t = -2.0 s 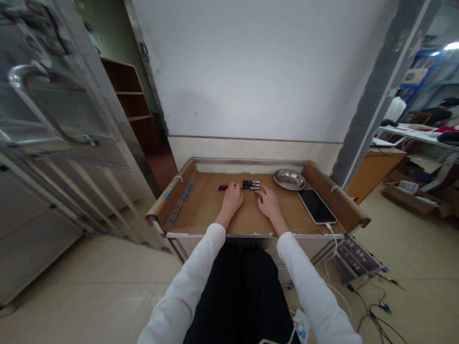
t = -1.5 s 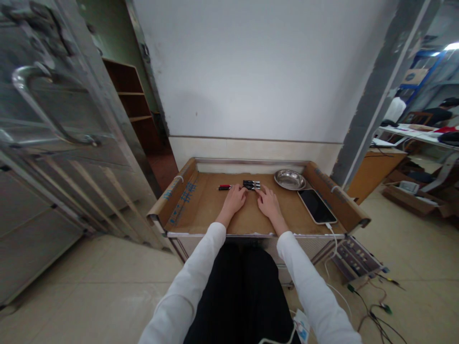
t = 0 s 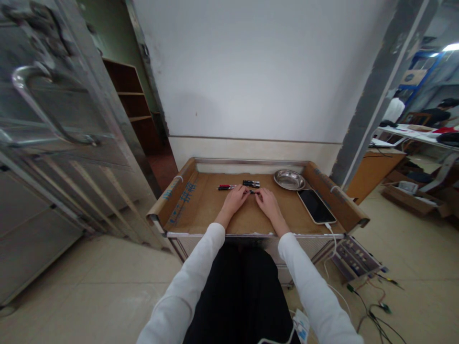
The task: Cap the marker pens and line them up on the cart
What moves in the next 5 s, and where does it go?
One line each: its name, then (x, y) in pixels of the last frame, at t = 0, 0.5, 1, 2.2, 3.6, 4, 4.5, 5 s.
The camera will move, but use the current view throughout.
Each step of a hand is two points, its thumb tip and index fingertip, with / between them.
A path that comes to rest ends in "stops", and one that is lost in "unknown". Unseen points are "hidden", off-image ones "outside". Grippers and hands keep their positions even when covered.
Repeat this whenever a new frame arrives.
right hand: (257, 194)/(254, 194) (257, 194)/(254, 193) (257, 194)/(254, 192) (258, 193)/(255, 192) (260, 191)/(257, 191) (261, 193)/(257, 191) (260, 193)/(254, 189) (257, 201)/(253, 181)

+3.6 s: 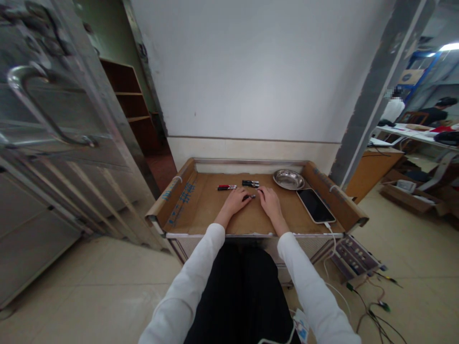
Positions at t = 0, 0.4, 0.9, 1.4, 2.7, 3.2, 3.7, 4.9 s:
black marker pen: (249, 197) (250, 192) (251, 191) (249, 192) (227, 192) stops
left hand: (251, 198)/(251, 197) (249, 195)/(250, 192) (250, 194)/(252, 191) (251, 194)/(253, 191) (233, 193)/(232, 190) (233, 193)/(232, 190) (248, 191)/(249, 190) (249, 191)/(253, 190)
right hand: (260, 191)/(257, 191) (260, 192)/(257, 190) (260, 192)/(254, 189) (257, 201)/(252, 181) (252, 195)/(250, 187) (251, 195)/(249, 186) (259, 192)/(257, 188) (256, 192)/(255, 191)

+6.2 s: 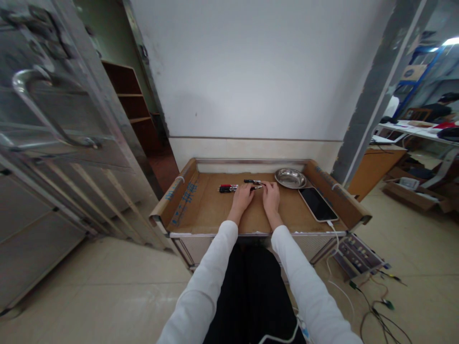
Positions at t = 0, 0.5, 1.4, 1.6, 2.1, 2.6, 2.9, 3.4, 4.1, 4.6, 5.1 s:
black marker pen: (257, 186) (255, 185) (229, 191) (230, 192) (229, 192) (223, 192) (228, 193) stops
left hand: (253, 191)/(255, 187) (253, 190)/(254, 186) (234, 193)/(232, 191) (234, 194)/(231, 190) (236, 194)/(230, 189) (239, 192)/(236, 190) (239, 193)/(236, 190) (250, 191)/(252, 188) (253, 191)/(253, 190) (257, 188)/(258, 187) (258, 193)/(258, 183)
right hand: (266, 186)/(262, 183) (264, 188)/(260, 177) (261, 193)/(257, 187) (261, 193)/(257, 187) (259, 193)/(258, 188) (256, 191)/(255, 182) (256, 192)/(255, 184) (261, 191)/(257, 185) (260, 190)/(257, 189) (261, 190)/(256, 188) (262, 187)/(262, 184)

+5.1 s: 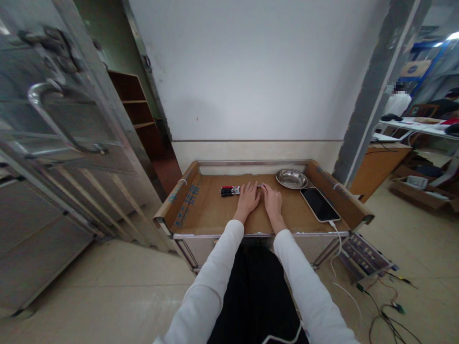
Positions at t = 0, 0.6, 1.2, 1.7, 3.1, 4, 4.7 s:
black marker pen: (257, 186) (254, 186) (242, 190) (231, 195) (231, 197) stops
left hand: (259, 194)/(259, 184) (253, 190)/(255, 187) (247, 191)/(247, 188) (235, 197)/(236, 194) (253, 196)/(257, 194) (253, 196)/(257, 195) (240, 194)/(241, 189)
right hand: (263, 188)/(264, 185) (265, 189)/(263, 184) (259, 201)/(257, 179) (259, 198)/(255, 191) (262, 196)/(260, 193) stops

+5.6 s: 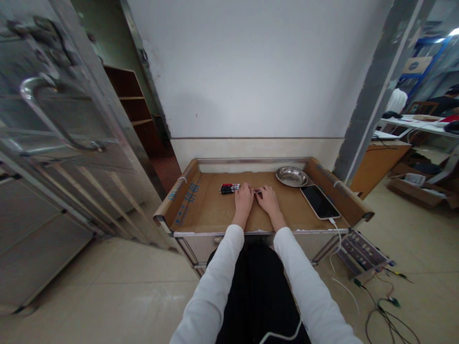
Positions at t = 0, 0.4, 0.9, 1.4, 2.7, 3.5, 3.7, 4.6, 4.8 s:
black marker pen: (254, 190) (256, 184) (252, 185) (242, 185) (259, 193) (257, 191) (256, 191) stops
left hand: (251, 190)/(251, 189) (248, 185)/(246, 180) (251, 185)/(248, 180) (242, 186)/(241, 182) (258, 199)/(260, 198) (253, 193)/(254, 192) (253, 194)/(253, 192) (250, 193)/(251, 192) (251, 192)/(250, 188)
right hand: (257, 193)/(257, 192) (263, 187)/(260, 186) (257, 191)/(255, 188) (259, 194)/(256, 189) (267, 195)/(262, 191) (265, 192)/(261, 192) (267, 191)/(264, 194) (265, 193)/(261, 191) (264, 194)/(260, 192)

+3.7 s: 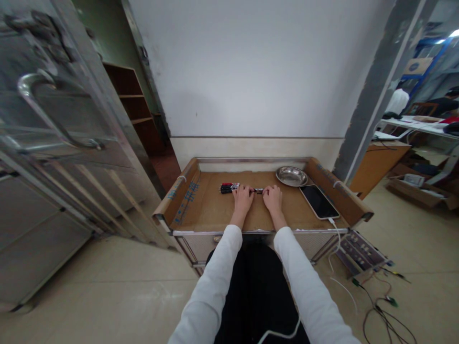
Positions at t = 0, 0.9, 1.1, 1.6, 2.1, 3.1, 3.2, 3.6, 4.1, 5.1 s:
black marker pen: (227, 192) (227, 192) (227, 192) (227, 192) (227, 192) (227, 192) (227, 192) (227, 192) (228, 190) (248, 184)
left hand: (252, 193)/(252, 192) (250, 193)/(251, 191) (250, 192)/(250, 188) (250, 188)/(252, 187) (250, 189)/(250, 189) (250, 192)/(251, 189) (250, 191)/(250, 189) (237, 191)/(236, 187) (240, 191)/(237, 188) (251, 185)/(248, 180)
right hand: (267, 191)/(264, 193) (265, 193)/(261, 191) (264, 193)/(260, 192) (263, 191)/(262, 189) (263, 192)/(262, 191) (263, 193)/(262, 189) (263, 193)/(262, 189) (263, 193)/(261, 190) (256, 195)/(251, 193) (255, 193)/(256, 191)

